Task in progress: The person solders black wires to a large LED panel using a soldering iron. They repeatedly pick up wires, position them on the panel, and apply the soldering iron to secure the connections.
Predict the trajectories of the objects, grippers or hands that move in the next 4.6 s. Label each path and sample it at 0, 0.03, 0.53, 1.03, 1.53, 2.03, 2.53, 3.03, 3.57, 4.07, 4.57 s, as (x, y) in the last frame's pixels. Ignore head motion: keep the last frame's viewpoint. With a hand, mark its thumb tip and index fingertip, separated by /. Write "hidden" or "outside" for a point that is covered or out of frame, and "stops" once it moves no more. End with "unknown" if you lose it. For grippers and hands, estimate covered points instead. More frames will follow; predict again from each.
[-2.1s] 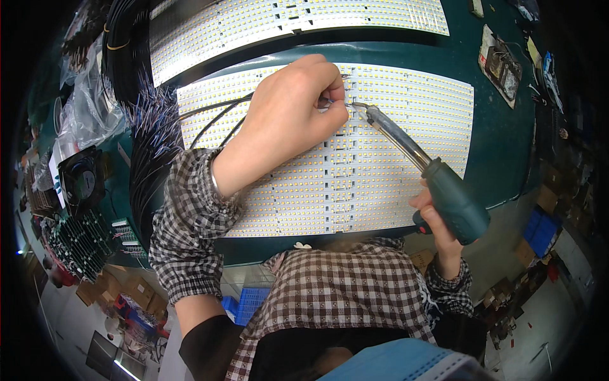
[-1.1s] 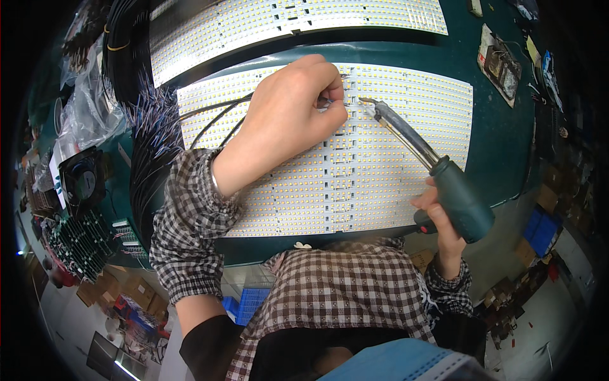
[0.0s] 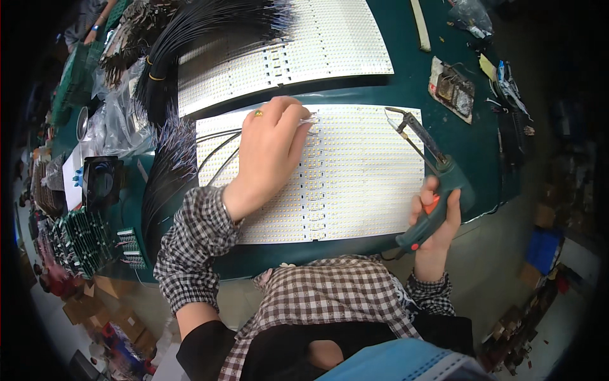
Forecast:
green soldering gun: (449, 176) (451, 176) (443, 185) (436, 189) (504, 196) (476, 174) (437, 148) (441, 166) (443, 165) (448, 161) (449, 159)
black wire: (219, 170) (216, 171) (216, 171) (216, 171) (216, 171) (216, 171) (216, 181) (216, 191) stops
left hand: (307, 122)/(302, 112) (314, 128)/(309, 118) (345, 125)/(353, 124) (344, 128)/(350, 130) (341, 158)/(344, 150) (305, 176)/(303, 164) (293, 133)/(293, 123) (295, 148)/(293, 140) stops
right hand: (459, 190)/(430, 181) (460, 192)/(430, 182) (446, 212)/(416, 184) (432, 214)/(410, 187) (506, 217)/(482, 194) (485, 181)/(463, 173) (449, 156)/(421, 152) (455, 184)/(425, 174) (455, 183)/(429, 174) (463, 176)/(441, 167) (464, 175)/(442, 165)

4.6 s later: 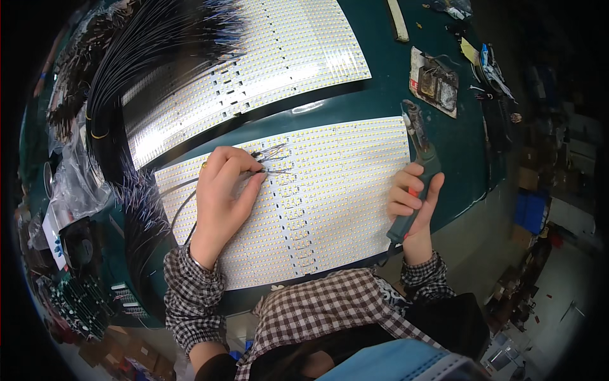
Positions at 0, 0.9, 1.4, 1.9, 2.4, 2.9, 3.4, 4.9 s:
green soldering gun: (427, 160) (429, 160) (423, 159) (427, 143) (425, 146) (423, 156) (430, 173) (399, 201)
black wire: (189, 233) (188, 232) (191, 218) (194, 206) stops
right hand: (443, 176)/(419, 170) (444, 175)/(422, 167) (439, 169)/(418, 160) (441, 156)/(420, 143) (438, 158)/(416, 148) (438, 169)/(410, 161) (441, 190)/(409, 174) (391, 226)/(380, 202)

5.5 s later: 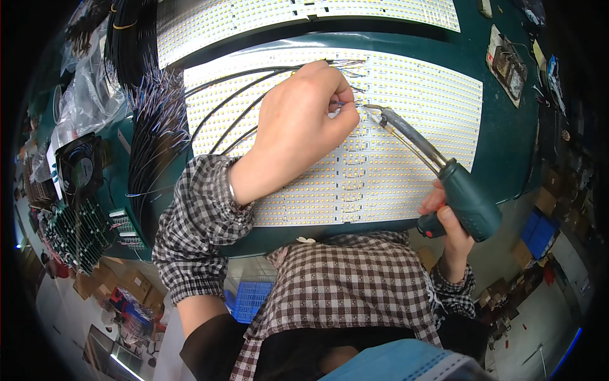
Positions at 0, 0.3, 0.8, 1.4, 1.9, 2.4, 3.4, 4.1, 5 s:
right hand: (439, 209)/(436, 178) (439, 206)/(435, 177) (435, 205)/(435, 176) (443, 205)/(439, 175) (454, 202)/(445, 172) (453, 202)/(444, 172) (442, 204)/(436, 176) stops

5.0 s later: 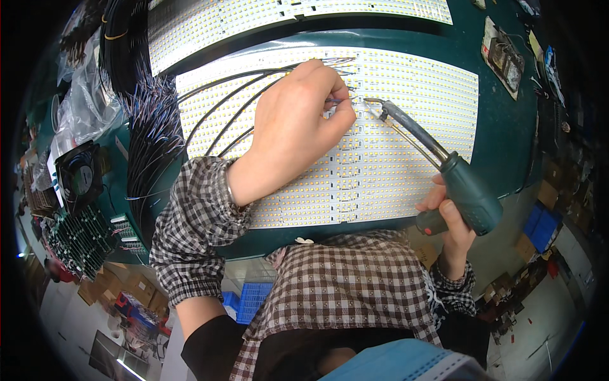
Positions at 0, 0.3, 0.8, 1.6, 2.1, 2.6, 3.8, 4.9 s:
green soldering gun: (460, 176) (463, 175) (480, 174) (483, 173) (480, 179) (476, 178) (458, 187) (445, 188)
black wire: (228, 148) (229, 148) (183, 144) (201, 125) stops
right hand: (442, 202)/(438, 173) (450, 200)/(442, 172) (465, 199)/(455, 171) (472, 196)/(462, 168) (468, 206)/(457, 174) (463, 204)/(455, 174) (444, 214)/(436, 182) (428, 214)/(425, 186)

